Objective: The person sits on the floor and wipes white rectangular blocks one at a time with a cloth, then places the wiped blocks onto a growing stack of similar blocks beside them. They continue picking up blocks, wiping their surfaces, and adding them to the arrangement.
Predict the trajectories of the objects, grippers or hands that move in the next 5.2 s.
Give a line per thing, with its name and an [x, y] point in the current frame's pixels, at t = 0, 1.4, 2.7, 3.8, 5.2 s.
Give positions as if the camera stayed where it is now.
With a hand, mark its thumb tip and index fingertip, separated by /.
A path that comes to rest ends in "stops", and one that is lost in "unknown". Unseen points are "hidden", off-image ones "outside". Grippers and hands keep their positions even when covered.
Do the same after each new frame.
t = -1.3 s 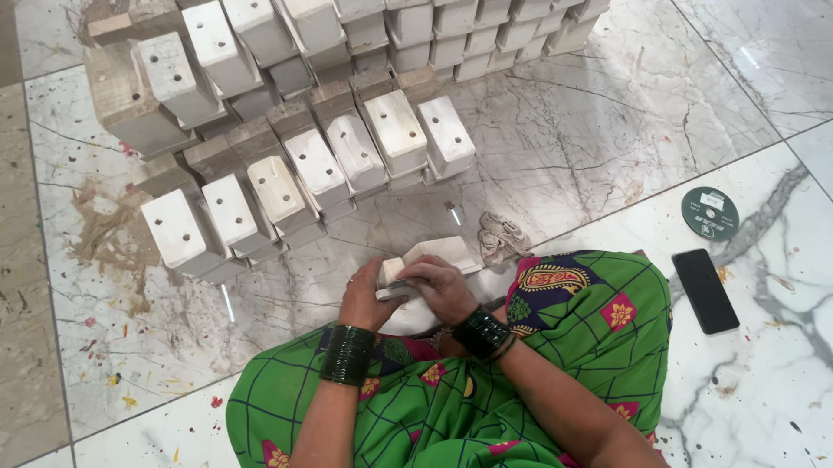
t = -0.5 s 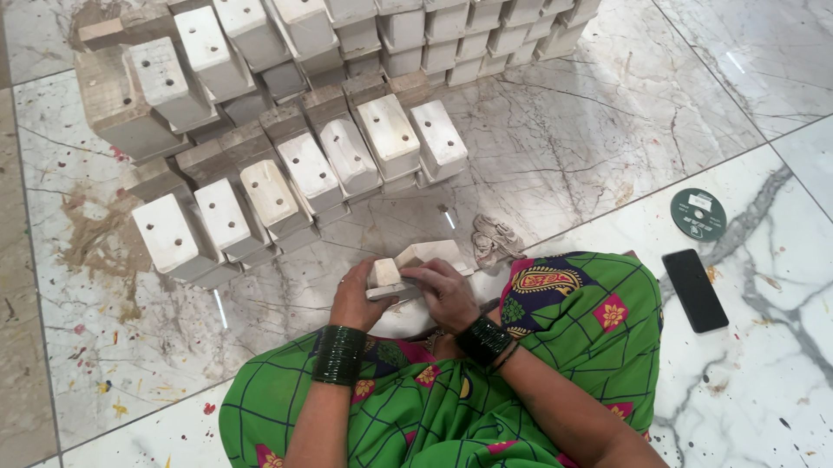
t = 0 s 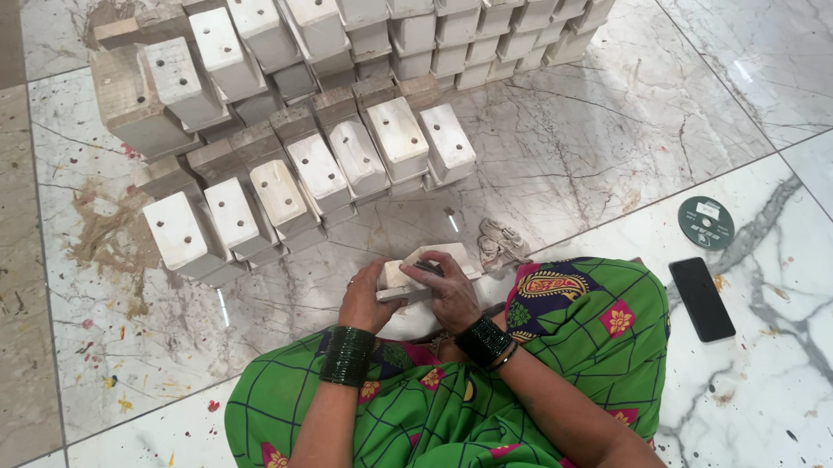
cream block on flat base: [427, 270] [425, 269] [395, 276] [381, 286] [376, 282]
small gray sanding pad: [428, 269] [485, 243] hidden hidden [388, 269]
left hand: [405, 303]/[389, 263] [403, 269]/[372, 267] [405, 283]/[382, 242] [366, 270]/[346, 267] [356, 258]/[340, 269]
right hand: [439, 288]/[406, 268] [494, 250]/[482, 224] [428, 273]/[420, 265] [422, 300]/[418, 262] [401, 275]/[392, 272]

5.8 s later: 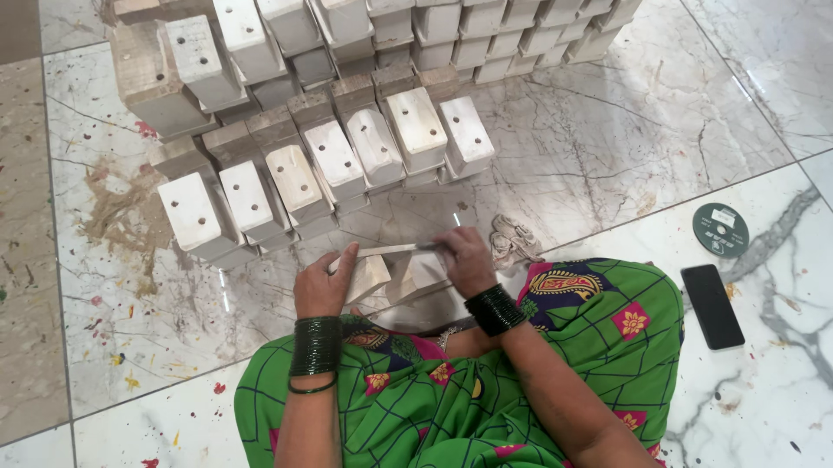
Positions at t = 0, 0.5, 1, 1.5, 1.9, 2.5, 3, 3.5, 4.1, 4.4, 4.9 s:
small gray sanding pad: [428, 246] [443, 261] [441, 257] [441, 263] [432, 260] [448, 265] [444, 263] [440, 263] [446, 256] [470, 284] [470, 284]
left hand: [355, 247]/[342, 255] [354, 247]/[341, 255] [348, 245]/[336, 254] [347, 247]/[335, 255] [343, 245]/[333, 254] [347, 248]/[334, 255] [350, 248]/[335, 254] [348, 248]/[336, 257] [354, 246]/[342, 254] [357, 250]/[327, 233] [381, 255]/[343, 224]
right hand: [438, 247]/[434, 241] [448, 263]/[454, 255] [443, 266]/[450, 259] [446, 268]/[455, 265] [437, 270]/[444, 268] [453, 268]/[460, 266] [446, 274]/[452, 273] [440, 275]/[447, 272] [448, 253]/[450, 243] [388, 240]/[374, 245] [436, 245]/[426, 259]

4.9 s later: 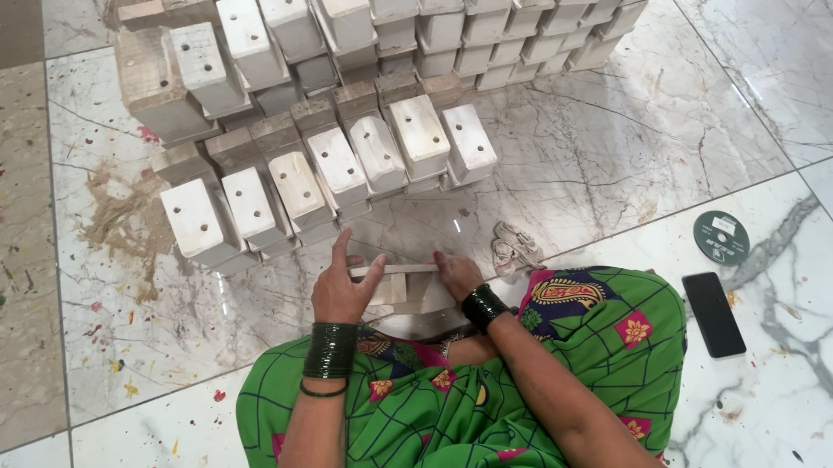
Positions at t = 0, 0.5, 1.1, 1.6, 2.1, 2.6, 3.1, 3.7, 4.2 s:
cream block on flat base: [397, 285] [392, 288] [415, 273] [414, 288] [420, 271] [455, 251] [429, 246] [428, 230] [451, 249]
left hand: [383, 261]/[345, 230] [379, 263]/[343, 230] [394, 261]/[387, 225] [394, 263]/[383, 231] [404, 259]/[391, 233] [395, 268]/[379, 247] [392, 268]/[392, 260] [399, 276]/[382, 246] [437, 300]/[430, 258]
right hand: [437, 251]/[427, 265] [393, 277]/[388, 261] [437, 267]/[431, 261] [429, 272]/[423, 263] [443, 265]/[441, 263] [475, 240]/[467, 240] [457, 244]/[447, 246] [432, 279]/[419, 268] [451, 279]/[431, 274]

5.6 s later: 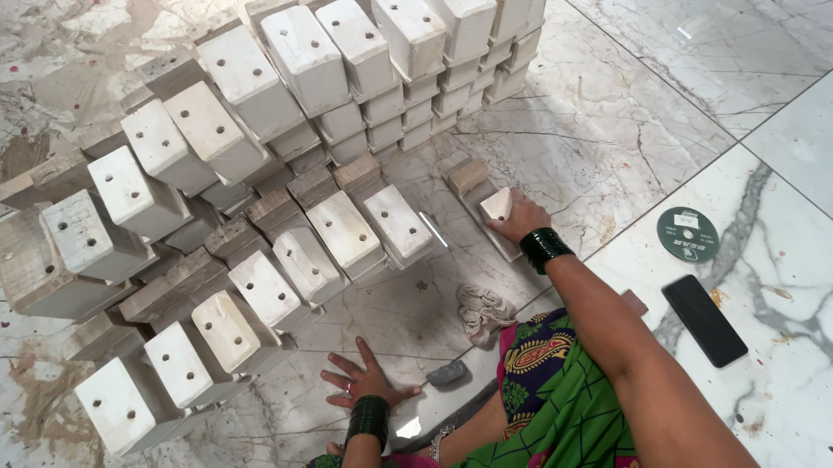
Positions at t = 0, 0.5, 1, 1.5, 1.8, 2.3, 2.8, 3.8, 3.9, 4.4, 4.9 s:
cream block on flat base: [488, 205] [491, 214] [461, 196] [453, 178] [453, 178] [464, 177] stops
white block on flat base: [389, 213] [389, 213] [389, 213] [389, 213] [389, 213] [388, 207] [437, 186] [427, 202] [427, 201] [433, 193] [433, 193]
right hand: [488, 223]/[512, 190] [494, 250]/[506, 191] [467, 224]/[476, 179] [459, 208]/[468, 166] [457, 206]/[470, 165] [396, 260]/[390, 205] [446, 208]/[445, 175] [428, 232]/[435, 201] [430, 227]/[435, 196] [401, 222]/[397, 192] [400, 234]/[389, 212]

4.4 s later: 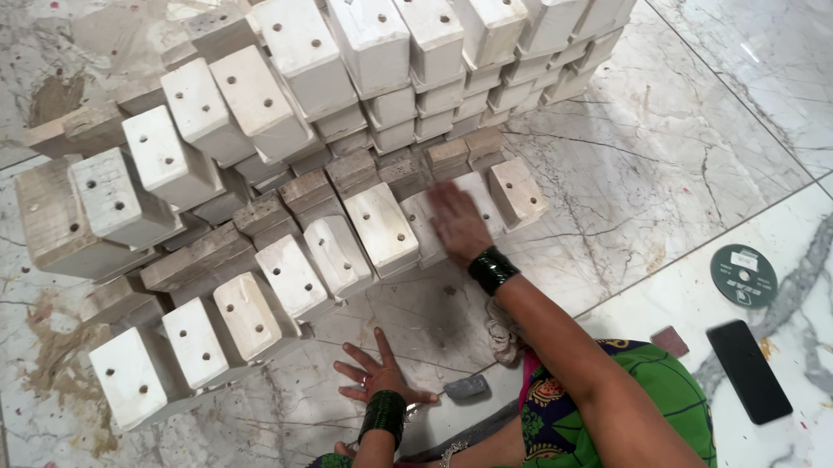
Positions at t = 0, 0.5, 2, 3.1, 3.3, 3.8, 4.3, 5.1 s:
white block on flat base: [422, 214] [431, 219] [406, 323] [420, 315] [427, 301] [423, 305] [422, 302] [433, 298]
crumpled beige cloth: [502, 335] [502, 335] [500, 303] [423, 301] [396, 353] [412, 348] [435, 340] [460, 334]
left hand: [440, 402]/[373, 331] [442, 401]/[377, 328] [394, 384]/[356, 330] [428, 363]/[393, 338] [425, 359]/[390, 328] [426, 363]/[387, 342] [426, 347]/[403, 313] [418, 352]/[406, 328]
right hand: [431, 218]/[430, 185] [427, 229]/[418, 204] [471, 287]/[486, 249] [426, 303]/[415, 284] [403, 351]/[384, 331] [419, 343]/[398, 326] [448, 339]/[439, 298] [467, 322]/[462, 300]

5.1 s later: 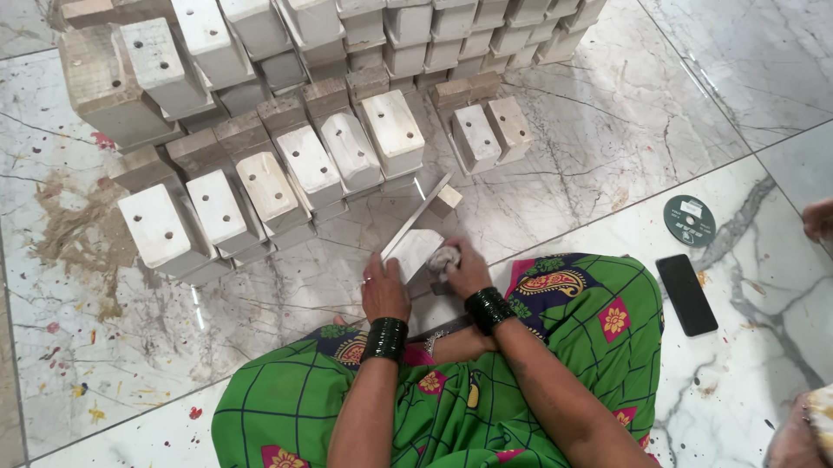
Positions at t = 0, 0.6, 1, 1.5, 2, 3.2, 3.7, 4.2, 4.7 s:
white block on flat base: [420, 234] [421, 231] [422, 233] [425, 225] [439, 243] [430, 243] [423, 235] [410, 245] [413, 250]
crumpled beige cloth: [444, 260] [396, 267] [396, 275] [440, 223] [476, 221] [443, 233] [468, 231] [433, 245] [432, 252]
left hand: [401, 286]/[393, 261] [406, 291]/[374, 255] [403, 288]/[374, 253] [389, 275]/[383, 240] [401, 276]/[401, 264] [409, 293]/[381, 248] [415, 275]/[381, 248] [392, 266]/[379, 259] [409, 304]/[381, 250]
right hand: [450, 258]/[447, 239] [403, 285]/[392, 266] [403, 280]/[393, 266] [453, 236]/[437, 211] [478, 228]/[468, 214] [450, 246]/[427, 225] [471, 231]/[469, 208] [438, 255]/[430, 231] [426, 248]/[423, 236]

